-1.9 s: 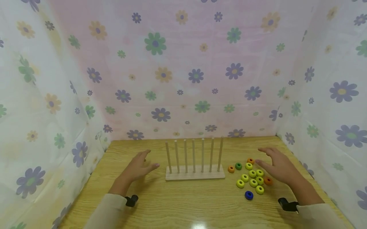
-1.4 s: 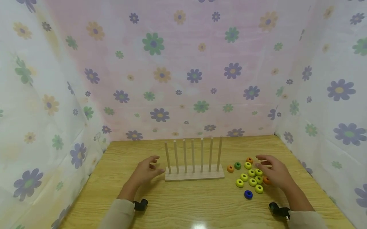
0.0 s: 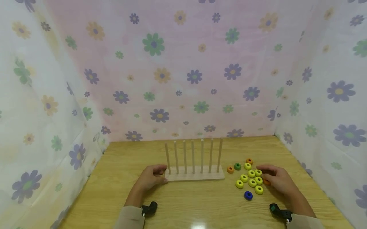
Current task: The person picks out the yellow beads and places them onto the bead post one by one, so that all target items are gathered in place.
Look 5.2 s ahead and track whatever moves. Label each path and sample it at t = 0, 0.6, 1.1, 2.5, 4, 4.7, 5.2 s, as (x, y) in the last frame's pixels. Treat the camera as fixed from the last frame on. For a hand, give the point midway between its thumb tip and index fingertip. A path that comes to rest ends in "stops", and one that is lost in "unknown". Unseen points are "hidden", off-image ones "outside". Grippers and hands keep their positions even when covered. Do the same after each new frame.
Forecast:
yellow bead: (259, 172) (258, 172) (258, 170) (242, 157) (220, 146) (210, 147) (201, 147)
right hand: (262, 171) (261, 171) (261, 170) (247, 157) (225, 146) (214, 147) (206, 147)

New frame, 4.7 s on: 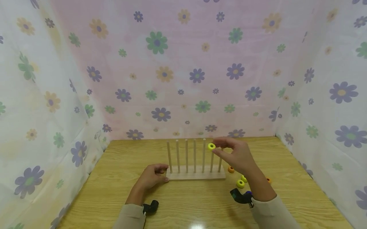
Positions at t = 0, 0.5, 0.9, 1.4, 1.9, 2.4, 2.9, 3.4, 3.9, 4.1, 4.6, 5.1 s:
yellow bead: (212, 146) (204, 146) (198, 146) (189, 146) (180, 144) (175, 141) (171, 139) (169, 139) (168, 140) stops
right hand: (216, 146) (208, 146) (201, 147) (192, 146) (184, 144) (179, 141) (174, 140) (172, 140) (171, 140) stops

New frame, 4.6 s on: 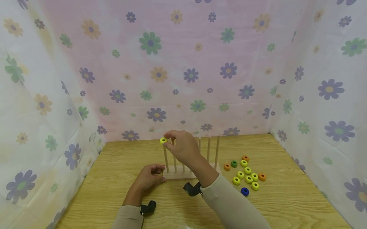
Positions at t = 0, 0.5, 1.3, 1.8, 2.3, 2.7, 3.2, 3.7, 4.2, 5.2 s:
yellow bead: (163, 141) (163, 142) (168, 171) stops
right hand: (166, 141) (166, 142) (166, 143) (166, 143) (166, 142) (170, 142) (181, 145) (191, 149) (207, 148) (237, 148)

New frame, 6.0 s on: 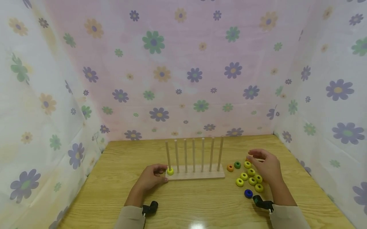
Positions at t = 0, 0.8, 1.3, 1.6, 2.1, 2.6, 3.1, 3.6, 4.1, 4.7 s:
right hand: (252, 154) (252, 161) (253, 163) (252, 163) (252, 163) (250, 161) (249, 162) (250, 163) stops

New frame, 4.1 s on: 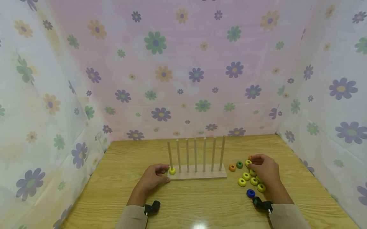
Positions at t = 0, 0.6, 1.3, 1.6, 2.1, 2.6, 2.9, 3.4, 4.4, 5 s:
yellow bead: (248, 163) (250, 163) (250, 160) (250, 157) (246, 152) (243, 148) (240, 146) (236, 145) (220, 144) (208, 143)
right hand: (253, 163) (255, 164) (255, 162) (255, 159) (251, 154) (249, 151) (247, 149) (242, 149) (227, 148) (215, 147)

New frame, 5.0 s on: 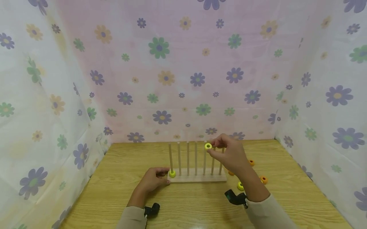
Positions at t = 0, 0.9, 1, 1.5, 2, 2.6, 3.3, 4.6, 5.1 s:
yellow bead: (208, 146) (192, 146) (191, 146) (183, 145) (178, 143) (173, 142) (169, 142) (169, 147) (172, 168)
right hand: (215, 150) (199, 150) (198, 149) (190, 148) (185, 147) (179, 146) (175, 145) (174, 149) (174, 148)

